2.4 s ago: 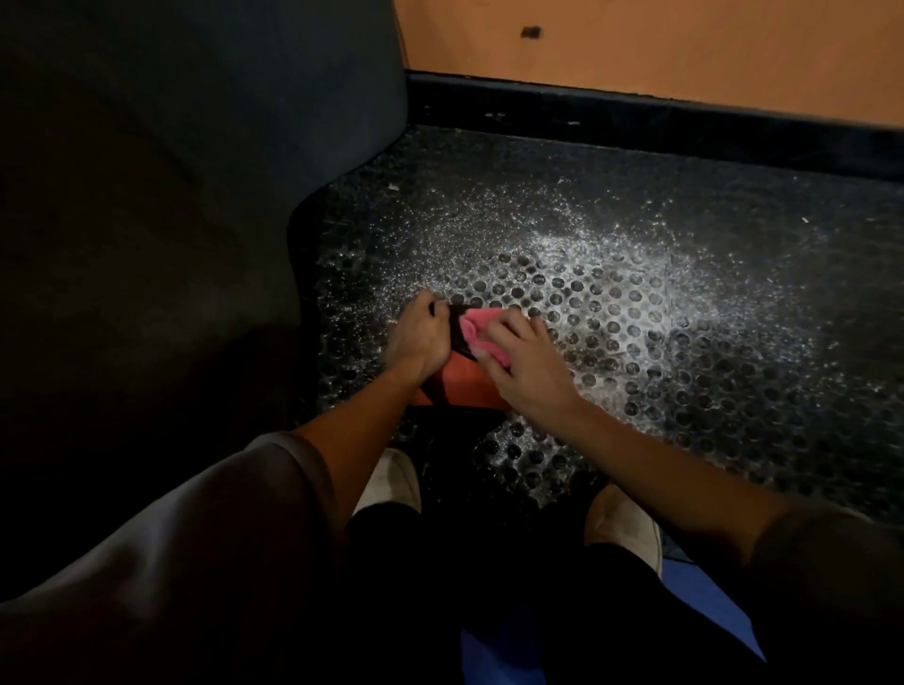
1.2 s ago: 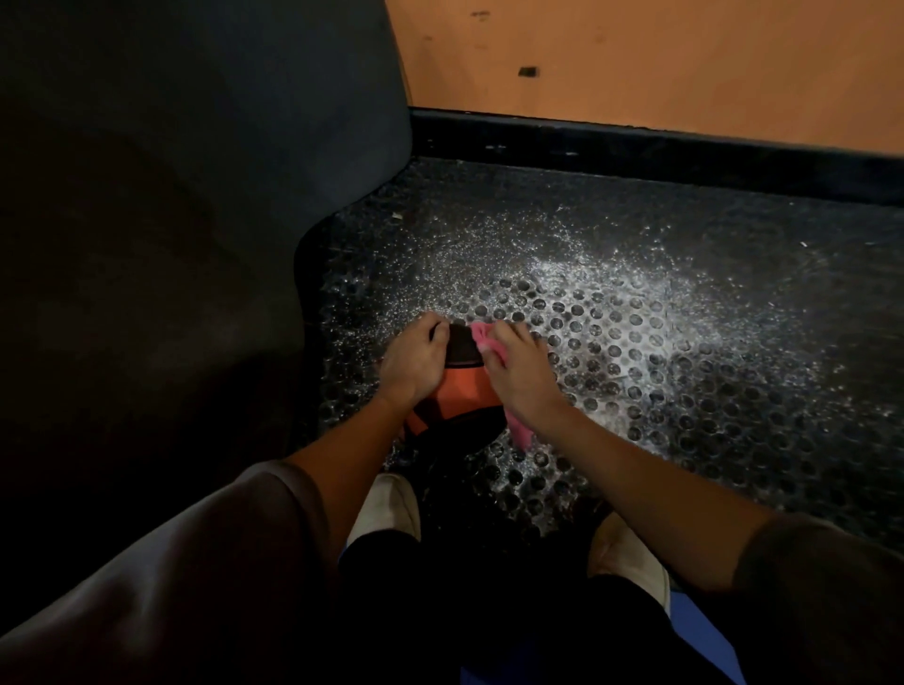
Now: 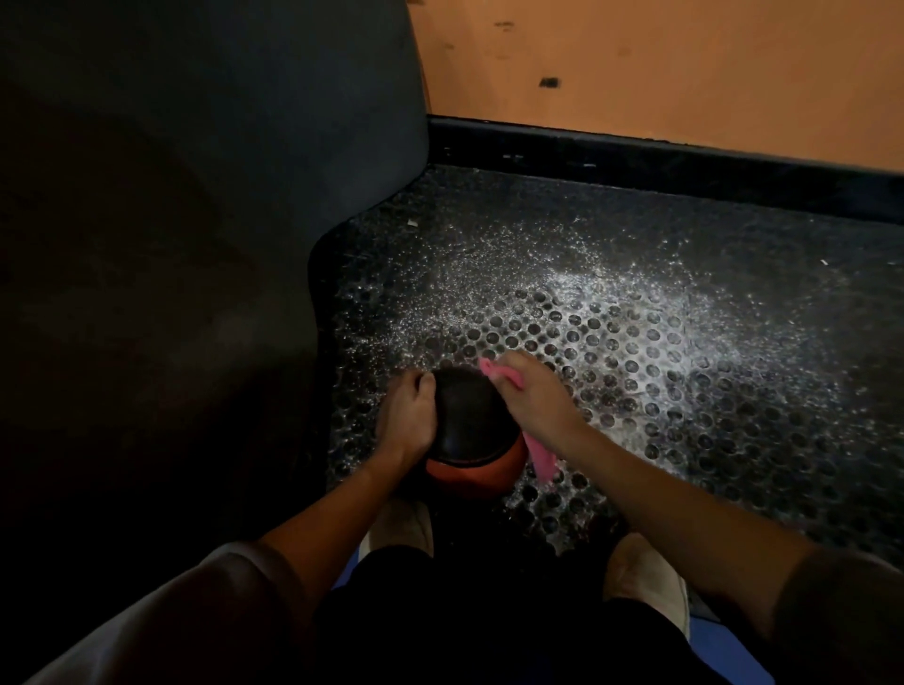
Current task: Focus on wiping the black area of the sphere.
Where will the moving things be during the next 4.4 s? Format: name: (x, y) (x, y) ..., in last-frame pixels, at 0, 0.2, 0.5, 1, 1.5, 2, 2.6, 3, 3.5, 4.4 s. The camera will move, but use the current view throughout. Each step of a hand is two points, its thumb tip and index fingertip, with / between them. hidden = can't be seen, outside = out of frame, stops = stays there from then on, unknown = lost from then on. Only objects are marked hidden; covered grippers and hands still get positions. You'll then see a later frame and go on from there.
orange and black medicine ball: (470, 429) (472, 433) (474, 431) (477, 434) (471, 415) (467, 404) (456, 400) (412, 414) (411, 417) (399, 440)
pink cloth: (516, 395) (493, 379) (499, 379) (538, 420) (518, 397) (503, 368) (515, 400) (424, 375) (451, 372) (411, 384)
left hand: (425, 373)/(431, 383) (426, 372)/(434, 381) (436, 367)/(442, 374) (445, 373)/(448, 373) (435, 354)/(445, 375) (456, 340)/(460, 335) (429, 339)/(447, 338) (388, 349)/(395, 352) (361, 364)/(373, 368) (361, 369)/(371, 379)
right hand: (489, 367)/(491, 381) (475, 370)/(470, 371) (479, 369)/(474, 374) (499, 371)/(497, 387) (472, 350)/(473, 361) (480, 341)/(475, 333) (499, 359)/(492, 353) (420, 386)/(405, 362) (424, 350)/(421, 355) (396, 379)/(383, 371)

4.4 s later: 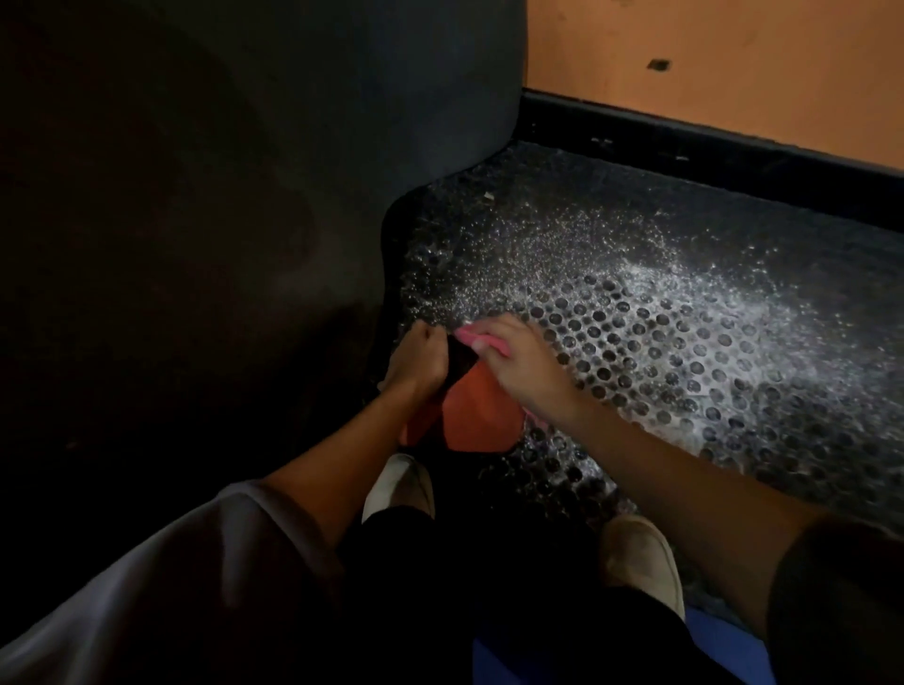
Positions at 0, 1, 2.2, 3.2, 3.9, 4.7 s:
orange and black medicine ball: (463, 398) (441, 401) (446, 384) (439, 387) (459, 403) (507, 392)
pink cloth: (487, 345) (503, 408) (505, 394) (476, 346) (489, 346) (528, 328)
left hand: (440, 323)/(444, 336) (389, 340)/(396, 350) (433, 313)/(442, 317) (410, 320)/(422, 325) (437, 344)/(436, 339) (485, 337)/(482, 330)
right hand: (474, 337)/(461, 328) (490, 359)/(483, 347) (490, 334)/(485, 341) (466, 350)/(452, 342) (462, 330)/(455, 340) (517, 325)/(503, 323)

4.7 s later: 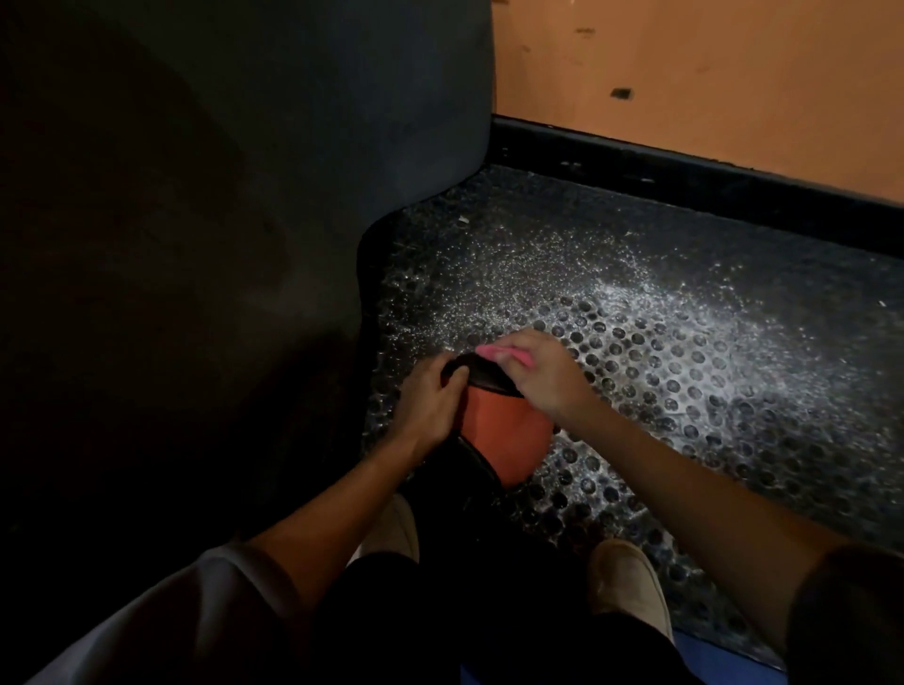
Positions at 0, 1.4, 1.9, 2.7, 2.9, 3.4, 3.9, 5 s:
orange and black medicine ball: (489, 421) (637, 383) (639, 378) (651, 368) (656, 366) (664, 372) (664, 368) (666, 409)
pink cloth: (507, 356) (665, 336) (685, 334) (681, 310) (695, 308) (700, 318) (682, 315) (711, 357)
left hand: (464, 366)/(461, 358) (623, 326)/(621, 315) (612, 313)/(619, 316) (627, 299)/(627, 311) (634, 298)/(634, 312) (624, 305)/(616, 306) (631, 302)/(636, 319) (660, 347)/(659, 337)
right hand: (495, 353)/(482, 351) (664, 347)/(645, 339) (690, 343)/(671, 331) (682, 315)/(660, 313) (696, 311)/(675, 309) (702, 319)/(680, 314) (686, 320)/(664, 319) (715, 358)/(696, 352)

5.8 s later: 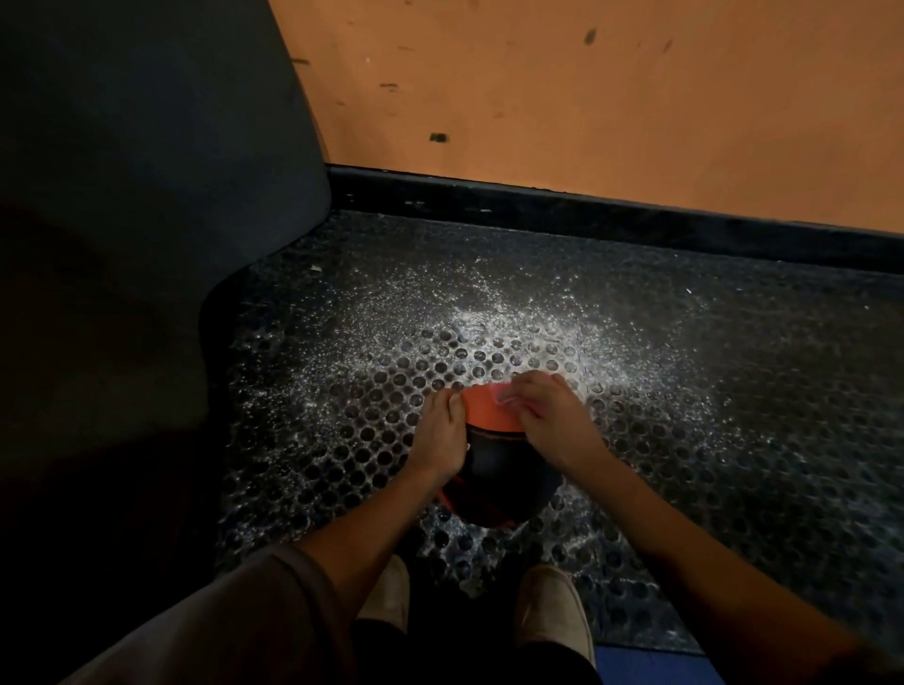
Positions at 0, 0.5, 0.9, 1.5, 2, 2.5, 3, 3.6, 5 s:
orange and black medicine ball: (499, 456) (496, 473) (501, 474) (488, 492) (494, 503) (489, 488) (500, 440) (502, 386) (502, 359)
pink cloth: (513, 400) (523, 419) (505, 415) (533, 440) (507, 427) (528, 445) (507, 364) (525, 322) (540, 321)
left hand: (455, 396)/(463, 403) (459, 401)/(463, 402) (463, 404)/(468, 411) (436, 422)/(447, 438) (456, 432)/(458, 441) (455, 416)/(466, 431) (482, 377)/(493, 361) (467, 323)/(477, 337) (483, 299)/(483, 317)
right hand: (518, 404)/(500, 401) (522, 426)/(506, 420) (509, 419)/(490, 415) (520, 434)/(503, 429) (502, 429)/(486, 432) (502, 410)/(486, 409) (510, 364)/(500, 364) (517, 334)/(502, 328) (539, 320)/(532, 305)

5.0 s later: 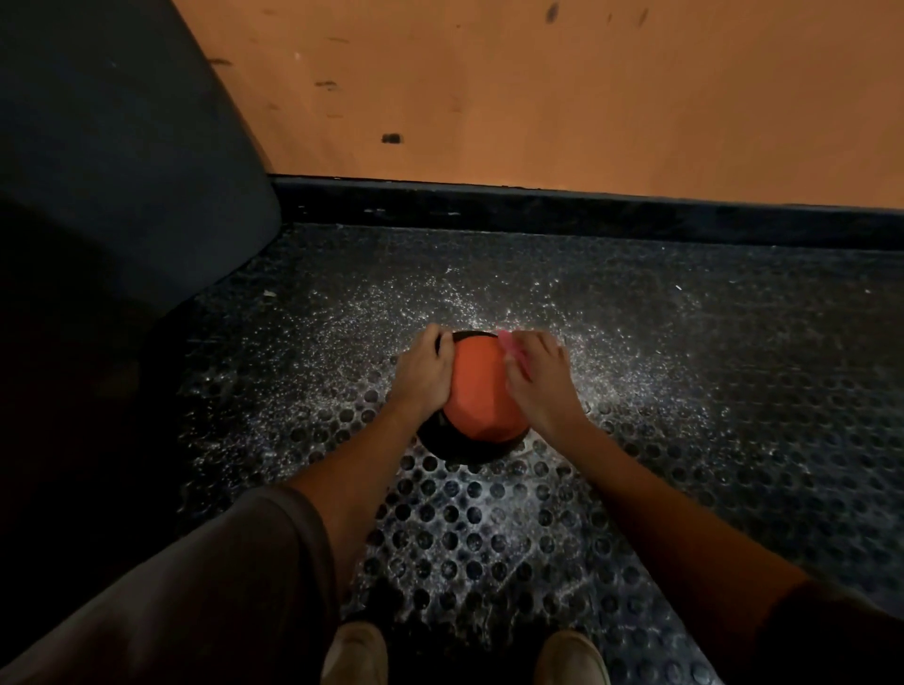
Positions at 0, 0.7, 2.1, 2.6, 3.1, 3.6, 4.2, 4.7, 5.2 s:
orange and black medicine ball: (473, 397) (464, 386) (444, 376) (442, 378) (430, 386) (434, 402) (435, 417) (436, 421) (446, 422)
pink cloth: (513, 352) (500, 343) (458, 328) (490, 363) (454, 348) (471, 366) (444, 376) (463, 384) (490, 384)
left hand: (448, 330)/(450, 349) (414, 331)/(414, 344) (419, 312)/(432, 313) (403, 323)/(411, 326) (390, 329)/(391, 330) (408, 349)/(405, 332) (406, 357)/(411, 349) (416, 359)/(415, 350) (440, 367)/(435, 347)
right hand: (511, 352)/(504, 333) (493, 339)/(486, 320) (448, 341)/(438, 323) (492, 343)/(479, 329) (443, 329)/(431, 323) (446, 325)/(441, 339) (405, 351)/(393, 346) (430, 357)/(423, 356) (466, 343)/(454, 345)

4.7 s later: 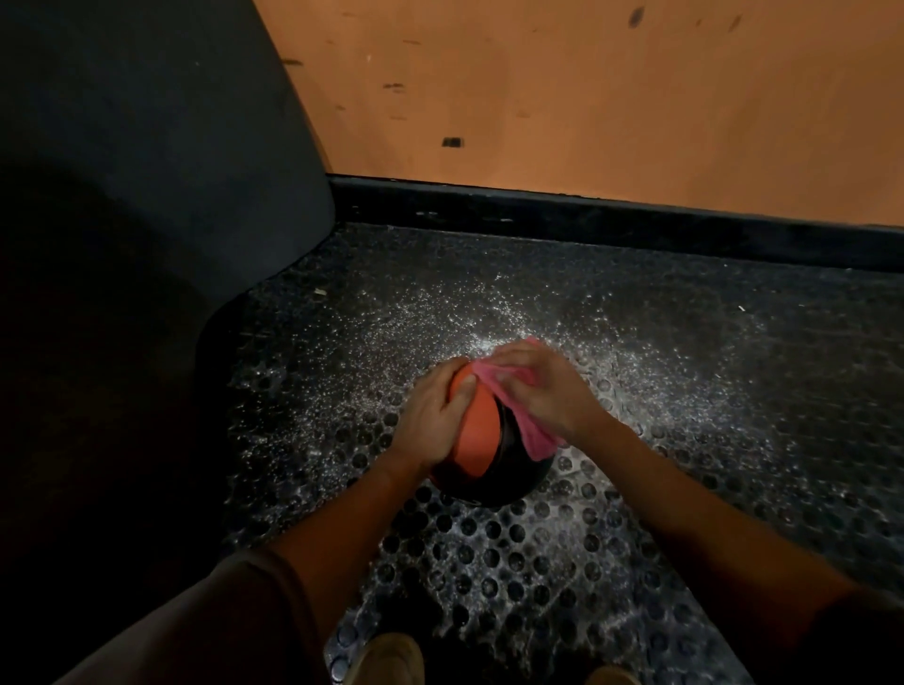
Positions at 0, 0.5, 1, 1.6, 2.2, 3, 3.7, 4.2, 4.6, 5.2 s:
orange and black medicine ball: (489, 435) (499, 437) (480, 473) (494, 484) (486, 453) (508, 450) (498, 445) (485, 430) (499, 422) (470, 413)
pink cloth: (521, 400) (545, 401) (539, 454) (538, 437) (512, 414) (534, 398) (506, 383) (515, 395) (541, 387) (525, 404)
left hand: (474, 371)/(469, 359) (498, 380)/(490, 358) (437, 400)/(449, 402) (463, 412)/(459, 414) (444, 380)/(449, 388) (466, 373)/(471, 372) (450, 373)/(458, 376) (424, 377)/(450, 390) (529, 343)/(516, 344) (444, 340)/(453, 354)
right hand: (489, 370)/(480, 368) (523, 357)/(509, 358) (527, 412)/(509, 402) (508, 392)/(497, 397) (484, 383)/(476, 381) (502, 375)/(492, 385) (490, 379)/(471, 387) (488, 377)/(474, 366) (530, 346)/(518, 346) (520, 371)/(514, 356)

